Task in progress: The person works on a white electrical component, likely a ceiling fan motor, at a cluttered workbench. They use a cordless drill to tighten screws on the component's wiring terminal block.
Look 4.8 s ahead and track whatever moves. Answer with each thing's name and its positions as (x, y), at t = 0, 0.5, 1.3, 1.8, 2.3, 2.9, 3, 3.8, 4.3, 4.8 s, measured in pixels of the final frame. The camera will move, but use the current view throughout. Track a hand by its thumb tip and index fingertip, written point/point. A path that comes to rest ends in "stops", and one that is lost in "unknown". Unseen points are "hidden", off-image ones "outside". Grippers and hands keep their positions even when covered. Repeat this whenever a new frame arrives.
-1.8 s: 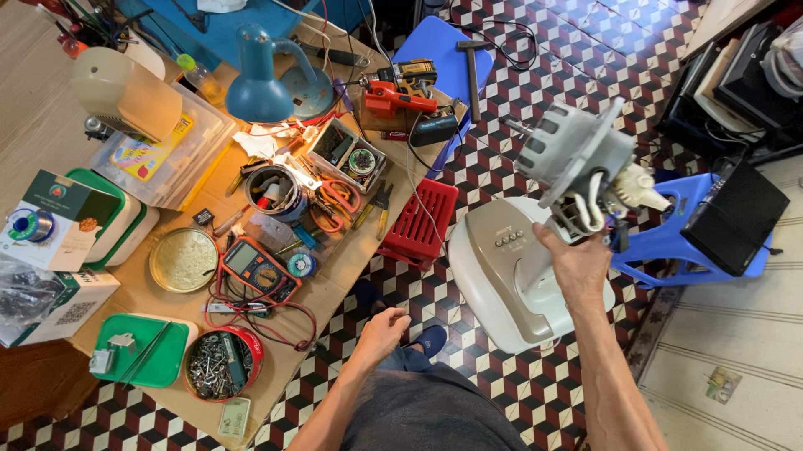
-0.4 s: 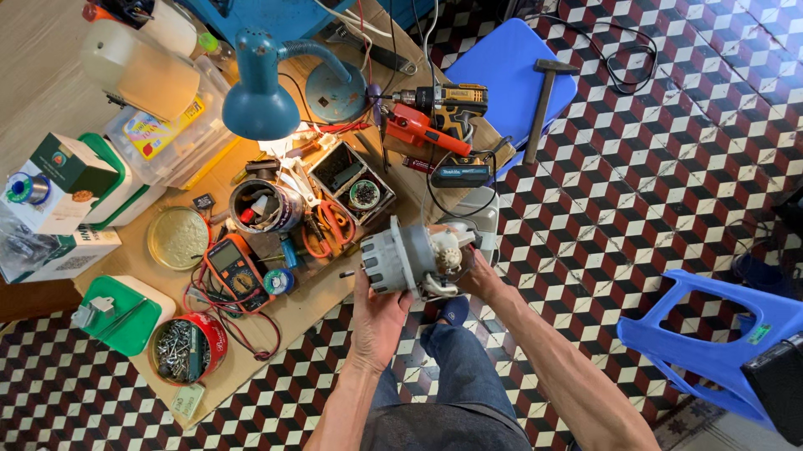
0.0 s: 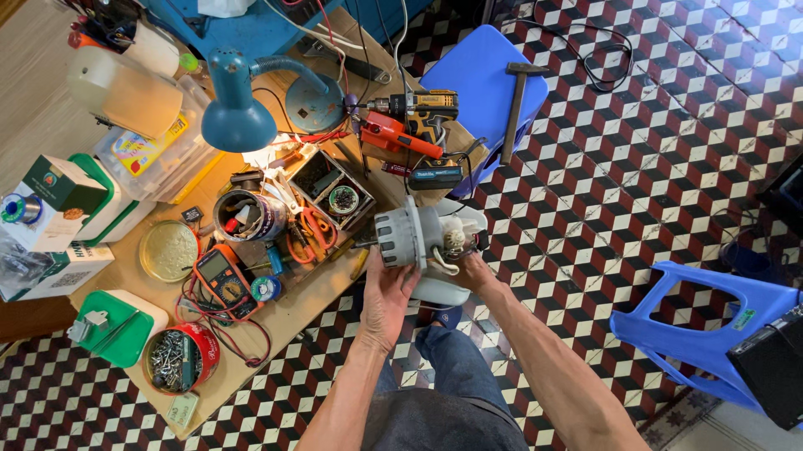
white fan body with exposed grey motor: (422, 238) (407, 246) (427, 241) (435, 243) stops
small black capacitor with wires: hidden hidden (475, 232) (505, 235) (521, 213) (525, 236) (524, 238) (526, 247) (516, 237) (508, 199)
left hand: (373, 255)/(398, 243) (365, 270)/(390, 252) (392, 277)/(393, 271) (404, 263)/(393, 248) (490, 270)/(468, 267) (478, 248)/(457, 238) (477, 246)/(454, 237) (470, 229)/(456, 225) (473, 234)/(459, 228) (477, 239)/(461, 234)
right hand: (434, 266)/(431, 252) (438, 251)/(426, 244) (494, 222)/(474, 227) (513, 221)/(507, 218) (522, 230)/(504, 211) (525, 249)/(509, 237) (524, 254)/(510, 242) (527, 260)/(513, 251) (520, 248)/(503, 234) (513, 210)/(499, 196)

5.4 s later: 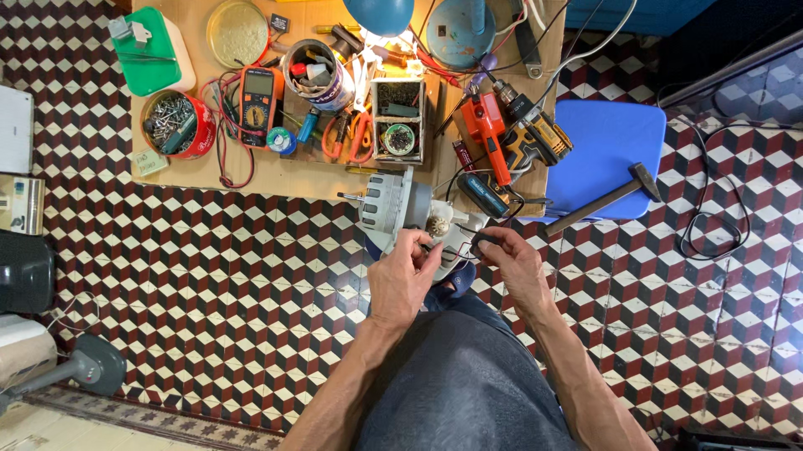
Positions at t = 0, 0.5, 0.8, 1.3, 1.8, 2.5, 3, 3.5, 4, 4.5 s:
white fan body with exposed grey motor: (406, 207) (410, 203) (408, 204) (406, 206) (405, 208) (408, 209) (408, 211) (422, 193) (421, 186) (416, 188)
small black capacitor with wires: (487, 241) (463, 246) (484, 228) hidden hidden hidden hidden hidden hidden hidden
left hand: (441, 247)/(425, 240) (442, 245)/(426, 249) (441, 247)/(424, 247) (444, 249)/(426, 246) (445, 251)/(426, 246) (448, 250)/(430, 247) (385, 236)/(376, 230) (406, 188)/(406, 178) (409, 182)/(399, 177) (406, 176)/(408, 177)
right hand: (484, 244)/(481, 233) (470, 245)/(468, 237) (474, 231)/(479, 216) (458, 227)/(462, 210) (463, 228)/(465, 210) (463, 222)/(466, 213) (465, 219)/(467, 210) (457, 191)/(456, 162) (447, 191)/(452, 155) (435, 206)/(443, 160)

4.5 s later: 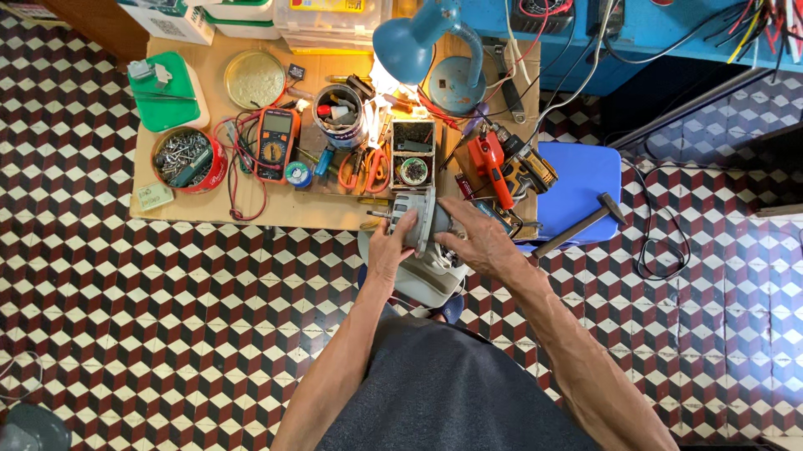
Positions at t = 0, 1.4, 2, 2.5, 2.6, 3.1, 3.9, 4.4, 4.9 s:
white fan body with exposed grey motor: (423, 223) (403, 247) (413, 246) (421, 253) (419, 252) (419, 252) (430, 257) (424, 255) (425, 250)
small black capacitor with wires: hidden hidden hidden (460, 275) (465, 276) (495, 258) (455, 220) (450, 232) (449, 227)
left hand: (410, 214)/(406, 215) (390, 240)/(393, 240) (384, 238)/(395, 239) (372, 249)/(382, 248) (361, 254)/(371, 253) (376, 271)/(373, 257) (436, 241)/(435, 208) (420, 231)/(421, 218) (424, 225)/(430, 203)
right hand: (438, 239)/(442, 200) (415, 255)/(416, 219) (460, 219)/(461, 196) (473, 269)/(458, 266) (470, 277)/(463, 264) (498, 266)/(494, 253) (459, 224)/(459, 224) (459, 236)/(454, 232) (459, 237)/(456, 228)

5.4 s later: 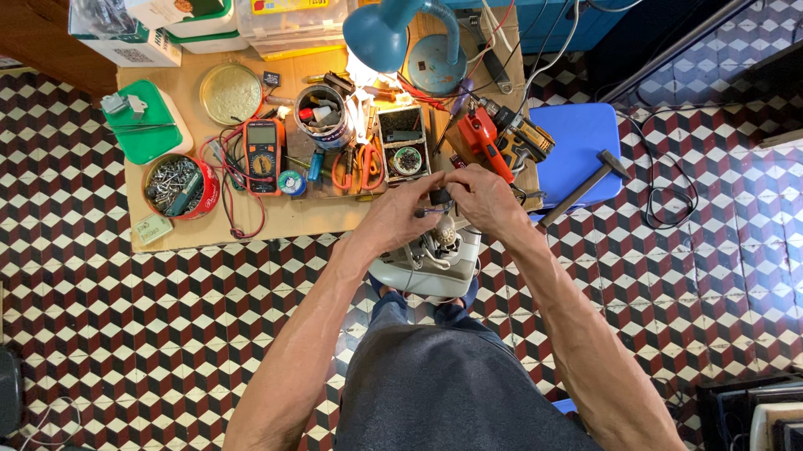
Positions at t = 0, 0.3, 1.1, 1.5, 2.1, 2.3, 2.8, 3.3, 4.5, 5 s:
small black capacitor with wires: (439, 195) (437, 199) (439, 204) (438, 212) (440, 215) (440, 210) (439, 209) (434, 207) (439, 210) (426, 200)
left hand: (437, 221)/(438, 173) (439, 215)/(437, 177) (433, 200)/(434, 193) (431, 211)/(429, 203) (432, 215)/(435, 203) (431, 209)/(437, 199) (434, 208)/(434, 197) (421, 189)/(432, 197) (439, 222)/(438, 198) (429, 217)/(421, 189)
right hand: (451, 184)/(444, 181) (446, 187)/(446, 185) (462, 200)/(456, 198) (452, 210)/(452, 207) (450, 206)/(450, 196) (450, 203)/(452, 193) (449, 201)/(450, 192) (446, 202)/(448, 195) (452, 206)/(453, 198) (538, 164)/(524, 175)

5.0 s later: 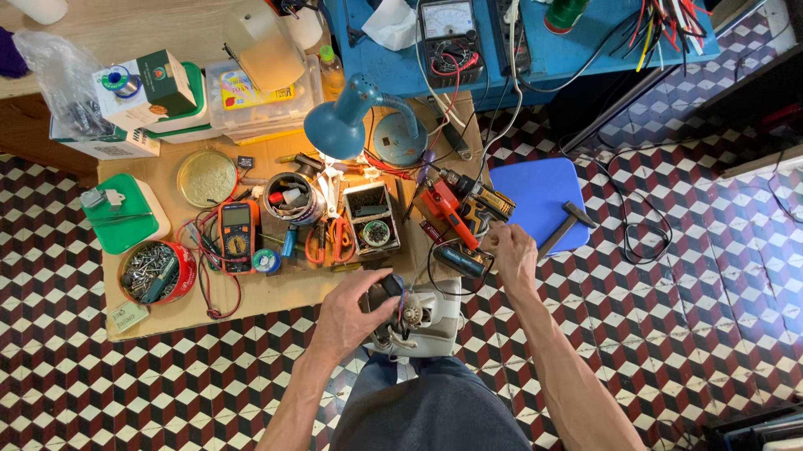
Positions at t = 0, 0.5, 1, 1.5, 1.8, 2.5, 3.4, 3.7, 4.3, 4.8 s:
yellow and black cordless drill: (482, 204) (489, 207) (484, 198) (494, 205) (492, 203) (480, 212) (483, 220) (486, 219) (494, 214) (542, 215)
right hand: (502, 226)/(492, 237) (474, 227)/(480, 231) (464, 211)/(467, 205) (472, 213)/(476, 208) (480, 212)/(481, 208) (516, 202)/(494, 203) (496, 177)/(488, 185) (498, 218)/(495, 227) (468, 229)/(481, 238) (520, 232)/(549, 219)

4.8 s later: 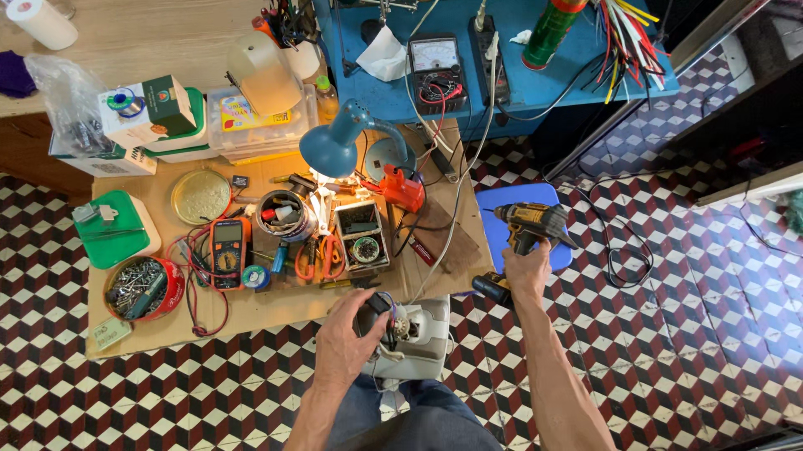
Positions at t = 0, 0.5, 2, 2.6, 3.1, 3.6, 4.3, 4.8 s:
white fan body with exposed grey motor: (386, 326) (389, 318) (367, 313) (373, 314) (376, 314) (377, 317) (377, 319) (368, 324)
yellow and black cordless drill: (529, 233) (582, 329) (463, 363) (402, 280) (394, 281) (397, 287) (412, 308) (410, 319)
left hand: (387, 316)/(371, 291) (387, 307)/(378, 279) (373, 310)/(367, 283) (374, 305)/(370, 280) (376, 307)/(372, 282) (376, 307)/(371, 282) (378, 311)/(374, 284) (373, 302)/(384, 276)
right hand: (509, 250)/(537, 238) (550, 327)/(557, 311) (437, 389)/(463, 381) (383, 315)/(421, 287) (391, 321)/(422, 275) (395, 329)/(430, 276) (411, 349)/(437, 300) (390, 351)/(433, 298)

